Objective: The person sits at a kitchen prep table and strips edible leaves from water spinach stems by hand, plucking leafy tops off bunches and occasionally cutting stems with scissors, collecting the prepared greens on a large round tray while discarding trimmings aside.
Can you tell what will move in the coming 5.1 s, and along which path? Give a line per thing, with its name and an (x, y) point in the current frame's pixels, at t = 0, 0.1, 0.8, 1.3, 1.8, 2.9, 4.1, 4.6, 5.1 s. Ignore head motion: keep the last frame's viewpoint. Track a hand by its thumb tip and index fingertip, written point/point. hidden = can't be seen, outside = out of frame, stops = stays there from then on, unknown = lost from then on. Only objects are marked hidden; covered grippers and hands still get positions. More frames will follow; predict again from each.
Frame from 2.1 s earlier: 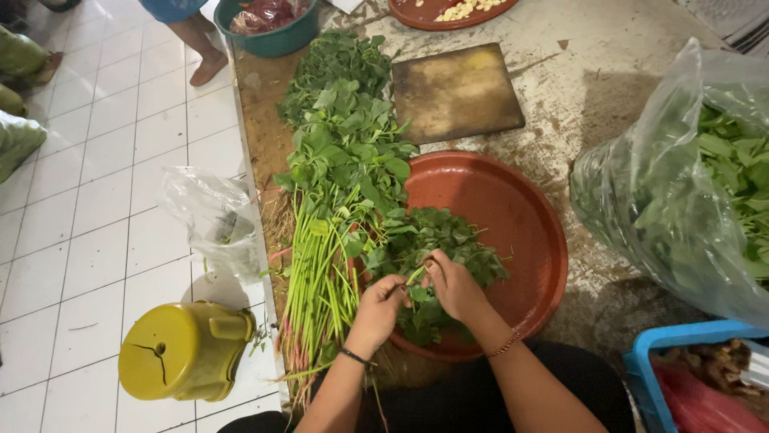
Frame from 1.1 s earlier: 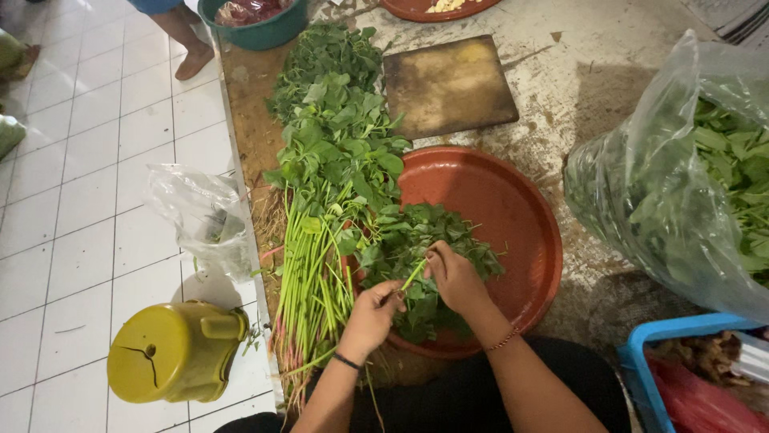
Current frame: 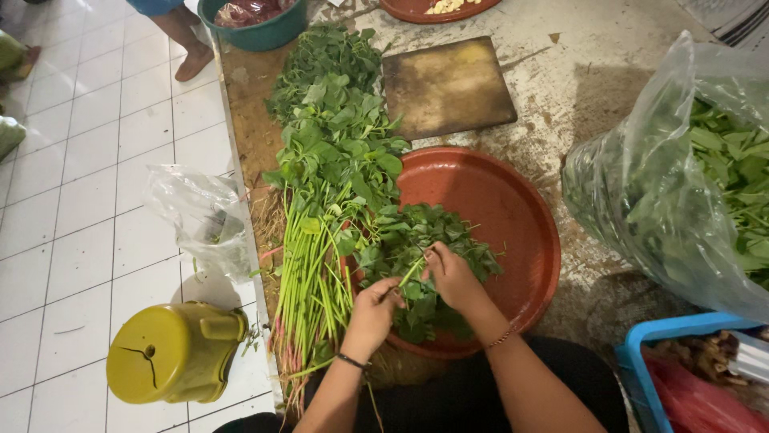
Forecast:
left hand: (397, 293)/(404, 283) (400, 295)/(407, 284) (402, 293)/(411, 280) (401, 284)/(409, 272) (406, 279)/(412, 282) (410, 277)/(416, 273) (404, 278)/(411, 270) (404, 279)/(410, 283) (396, 278)/(397, 279)
right hand: (427, 248)/(424, 257) (436, 244)/(436, 253) (426, 252)/(427, 263) (424, 262)/(413, 258) (421, 265)/(409, 252) (419, 267)/(415, 263) (421, 265)/(411, 240) (416, 274)/(413, 266) (421, 269)/(410, 243)

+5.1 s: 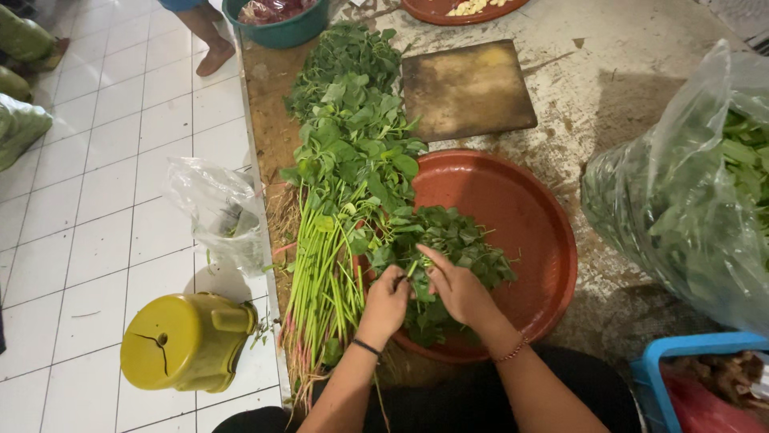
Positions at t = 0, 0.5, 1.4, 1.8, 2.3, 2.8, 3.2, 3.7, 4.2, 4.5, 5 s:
green spinach stalk with long root: (411, 273) (422, 277) (419, 275) (413, 276) (421, 280) (417, 281) (418, 284) (410, 285) (369, 276) (358, 294) hidden
left hand: (407, 280)/(408, 281) (417, 287)/(425, 281) (413, 282)/(421, 277) (407, 284)/(414, 288) (418, 286)/(426, 284) (409, 287)/(416, 288) (415, 290)/(419, 286) (407, 286)/(412, 289) (371, 271)/(368, 257) (347, 276)/(336, 258) (327, 271)/(318, 268)
right hand: (433, 273)/(422, 246) (435, 262)/(427, 260) (437, 261)/(424, 255) (426, 274)/(409, 257) (429, 266)/(424, 270) (428, 273)/(421, 265) (428, 271)/(430, 276) (422, 283)/(408, 267) (438, 266)/(438, 254) (425, 289)/(426, 287) (430, 295)/(439, 295)

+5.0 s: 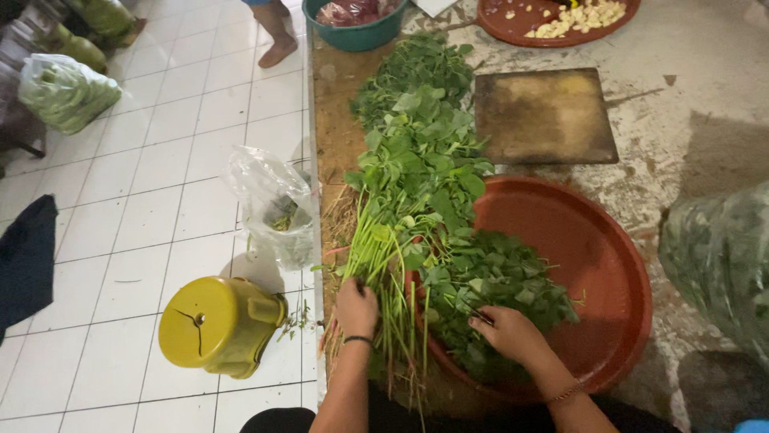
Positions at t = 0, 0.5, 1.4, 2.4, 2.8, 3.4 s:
thick leafy spinach stalk: hidden hidden (383, 248) (390, 214) (380, 243) (374, 305)
small dark cutting tool: (479, 316) (475, 317) (471, 321) (477, 308) (492, 307) (427, 301)
left hand: (368, 280)/(359, 275) (424, 308)/(412, 295) (385, 260)/(380, 256) (377, 226)/(375, 228) (368, 259)/(367, 258) (351, 336)/(351, 324)
right hand: (471, 322)/(479, 323) (465, 324)/(469, 315) (462, 325)/(463, 317) (465, 312)/(461, 300) (473, 302)/(469, 291) (402, 302)/(399, 299)

